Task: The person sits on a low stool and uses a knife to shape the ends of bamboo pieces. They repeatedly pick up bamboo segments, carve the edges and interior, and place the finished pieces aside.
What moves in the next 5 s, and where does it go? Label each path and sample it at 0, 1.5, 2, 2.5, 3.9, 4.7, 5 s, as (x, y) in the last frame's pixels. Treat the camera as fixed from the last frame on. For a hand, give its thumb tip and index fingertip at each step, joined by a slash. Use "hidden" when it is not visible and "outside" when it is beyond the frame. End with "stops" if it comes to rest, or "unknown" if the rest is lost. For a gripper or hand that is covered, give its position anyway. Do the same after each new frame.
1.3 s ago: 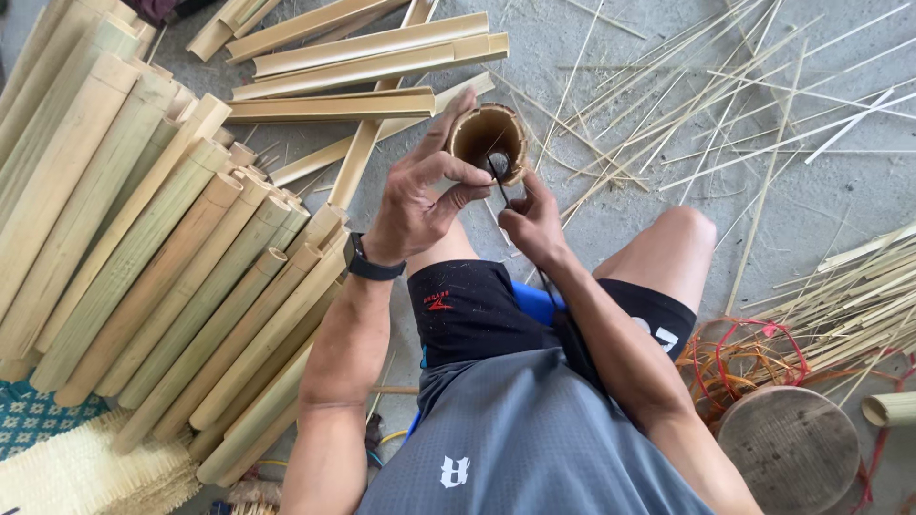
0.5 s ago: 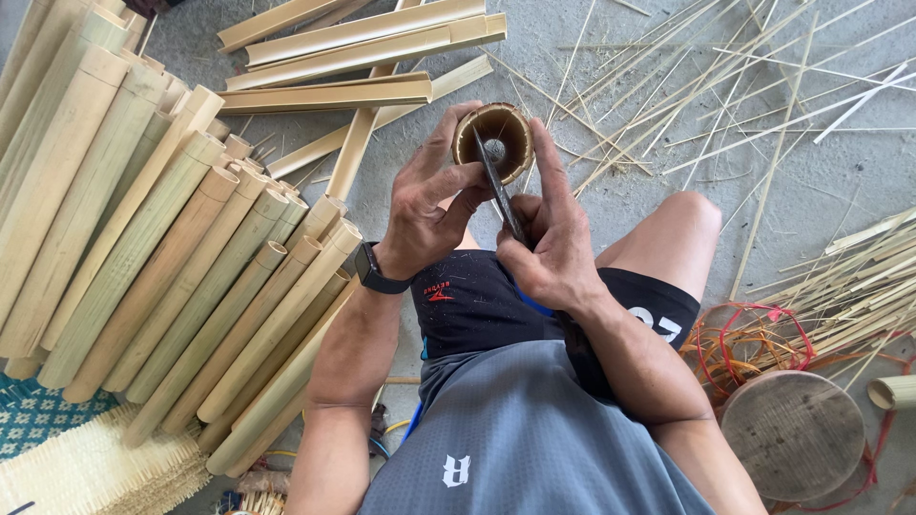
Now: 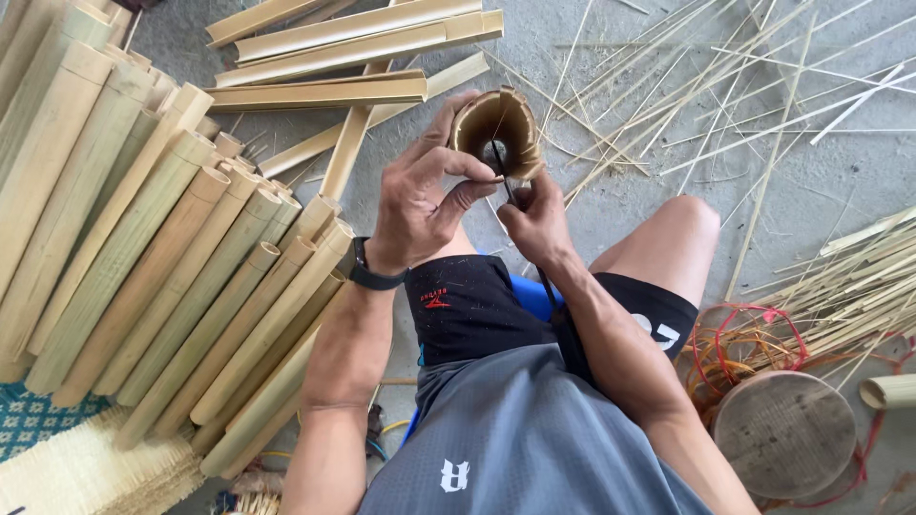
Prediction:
long knife with dark handle: (532, 250) (525, 246) (525, 235) (549, 271) (654, 245) (553, 149) (611, 264)
tan bamboo segment with notched rim: (495, 134) (492, 127) (502, 136) (513, 169) (433, 149) (456, 244) (463, 216)
split bamboo half: hidden hidden hidden hidden (666, 123) (327, 50) (327, 50)
left hand: (499, 185)/(489, 168) (494, 179)/(486, 163) (503, 183)/(504, 161) (521, 214)/(511, 197) (435, 181)/(400, 173) (473, 316)/(473, 311) (482, 247)/(474, 242)
right hand: (503, 199)/(506, 151) (498, 194)/(507, 143) (526, 242)/(564, 125) (529, 255)/(561, 111) (669, 159)/(664, 160) (506, 51)/(478, 46) (596, 207)/(557, 186)

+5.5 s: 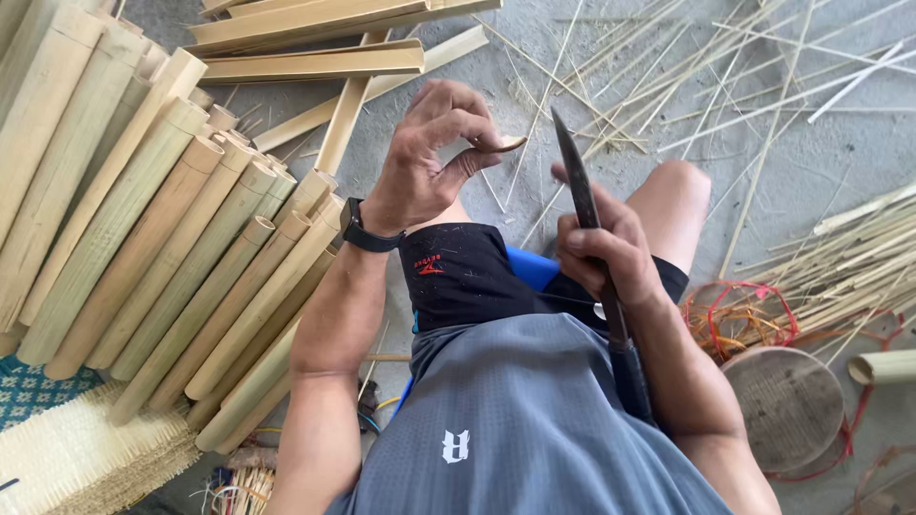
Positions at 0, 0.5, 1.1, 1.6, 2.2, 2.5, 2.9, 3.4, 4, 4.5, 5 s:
long knife with dark handle: (595, 243) (549, 224) (543, 211) (548, 215) (548, 230) (554, 214) (548, 218) (552, 226) (551, 207) (548, 216) (552, 222)
tan bamboo segment with notched rim: (494, 143) (509, 142) (511, 127) (518, 135) (530, 153) (535, 142) (526, 145) (542, 147) (538, 143) (530, 144) (552, 139)
left hand: (507, 160)/(498, 143) (513, 164)/(519, 141) (503, 152)/(513, 134) (504, 154)/(505, 134) (525, 173)/(534, 150) (523, 176)/(523, 160) (515, 156)/(516, 143) (528, 172)/(543, 148) (527, 163)/(528, 151) (521, 146)/(517, 134) (532, 167)/(536, 152)
right hand: (570, 237)/(552, 168) (534, 219)/(548, 134) (528, 208)/(526, 115) (535, 194)/(544, 119) (536, 231)/(557, 132) (531, 210)/(542, 119) (538, 211)/(551, 121) (542, 228)/(579, 122) (528, 202)/(565, 71) (530, 187)/(559, 95) (545, 217)/(595, 113)

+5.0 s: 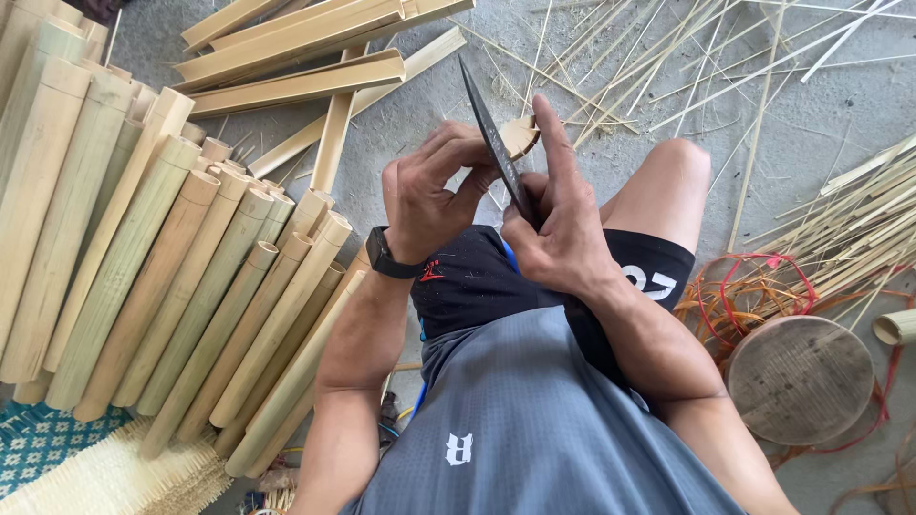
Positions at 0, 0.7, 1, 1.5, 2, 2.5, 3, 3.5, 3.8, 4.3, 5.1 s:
long knife with dark handle: (530, 219) (533, 223) (525, 203) (518, 215) (529, 246) (527, 207) (511, 218) (518, 201) (519, 204) (512, 215) (512, 216)
tan bamboo segment with notched rim: (515, 137) (501, 146) (505, 131) (508, 140) (506, 166) (504, 133) (505, 138) (500, 130) stops
left hand: (500, 168)/(499, 153) (492, 168)/(482, 155) (480, 156)/(472, 145) (489, 162)/(486, 144) (486, 181)/(483, 169) (485, 164)/(463, 148) (485, 169)/(483, 151) (485, 162)/(483, 147) (477, 154)/(469, 146) (487, 167)/(488, 148) (490, 167)/(484, 145)
right hand: (523, 215)/(557, 103) (501, 188)/(529, 94) (515, 209)/(531, 106) (514, 213)/(543, 99) (507, 232)/(525, 99) (522, 220)/(536, 118) (510, 220)/(537, 100) (508, 211)/(520, 94) (511, 207)/(523, 106) (509, 217)/(539, 97) (499, 215)/(532, 95)

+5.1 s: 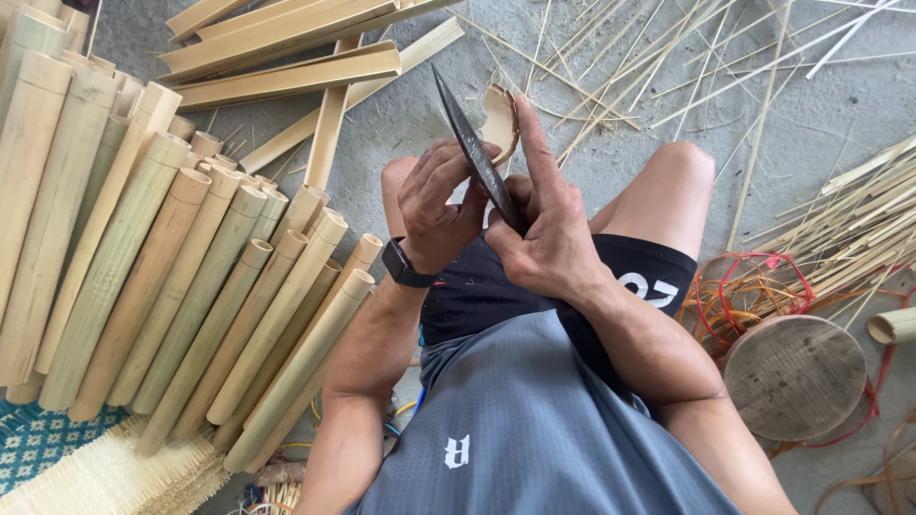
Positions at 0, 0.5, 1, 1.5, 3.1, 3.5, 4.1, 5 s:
long knife with dark handle: (515, 222) (513, 214) (521, 228) (517, 219) (572, 254) (568, 243) (572, 242) (571, 234)
tan bamboo segment with notched rim: (498, 126) (493, 131) (469, 124) (445, 123) (342, 59) (342, 59) hidden hidden
pale green bamboo tube: (298, 372) (298, 372) (298, 372) (298, 372) (298, 372) (298, 372) (298, 372) (278, 350)
left hand: (493, 170)/(488, 149) (492, 163)/(490, 137) (465, 158)/(449, 127) (439, 117)/(434, 104) (690, 163)/(705, 158) (400, 179)/(392, 166) (361, 249)/(346, 234) (317, 274)/(291, 251)
right hand: (502, 220)/(539, 97) (505, 215)/(531, 89) (485, 166)/(494, 73) (468, 148)/(490, 102) (515, 197)/(516, 195) (513, 188)/(511, 193) (525, 197)/(526, 201) (528, 190)/(524, 193)

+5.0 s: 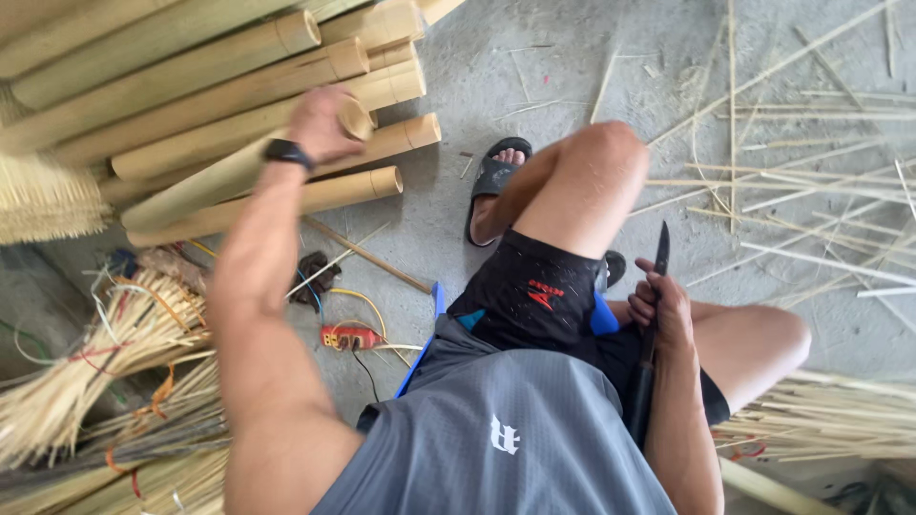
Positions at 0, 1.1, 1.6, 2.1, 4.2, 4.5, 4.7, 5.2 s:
long knife with dark handle: (648, 336) (736, 426) outside (812, 456) (685, 310) (773, 434) (815, 463) (780, 403)
pale green bamboo tube: (246, 173) (798, 174) (876, 217) (868, 220) (875, 203) (810, 185) (838, 185) (821, 199)
left hand: (363, 148)/(351, 96) (849, 181)/(856, 157) (879, 281)/outside (858, 280)/outside outside outside (866, 295)/(863, 267) (833, 332)/(884, 335)
right hand: (650, 267)/(634, 254) (788, 373)/(758, 363) (883, 494)/outside (846, 425)/outside (724, 234)/(804, 167) (794, 389)/(895, 288) (824, 435)/outside (776, 378)/outside

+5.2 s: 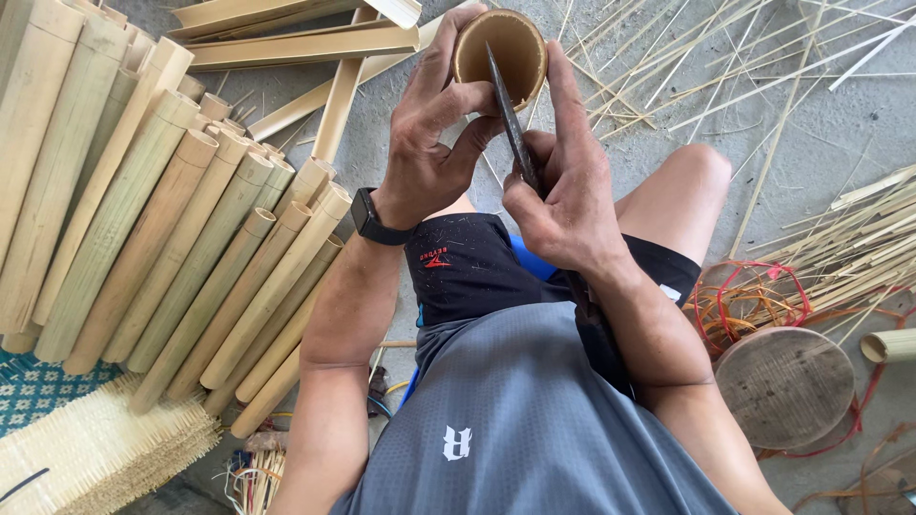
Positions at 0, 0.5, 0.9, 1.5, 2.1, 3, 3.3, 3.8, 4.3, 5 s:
long knife with dark handle: (535, 193) (537, 197) (542, 210) (534, 201) (532, 205) (537, 203) (533, 204) (542, 205) (530, 205) (537, 224)
pale green bamboo tube: (501, 61) (504, 63) (490, 53) (497, 74) (496, 71) (502, 83) (500, 86) (495, 77) (494, 83) (494, 91)
left hand: (510, 121)/(503, 96) (518, 123)/(510, 94) (514, 119)/(498, 91) (508, 132)/(502, 105) (511, 131)/(505, 101) (504, 139)/(499, 114) (507, 138)/(505, 107) (510, 128)/(498, 110) (502, 137)/(492, 114) (507, 139)/(494, 119)
right hand: (525, 180)/(571, 57) (532, 199)/(584, 59) (518, 181)/(550, 39) (526, 197)/(567, 59) (527, 202)/(570, 59) (533, 202)/(571, 71) (528, 200)/(571, 68) (523, 183)/(558, 42) (525, 203)/(562, 74) (513, 191)/(533, 83)

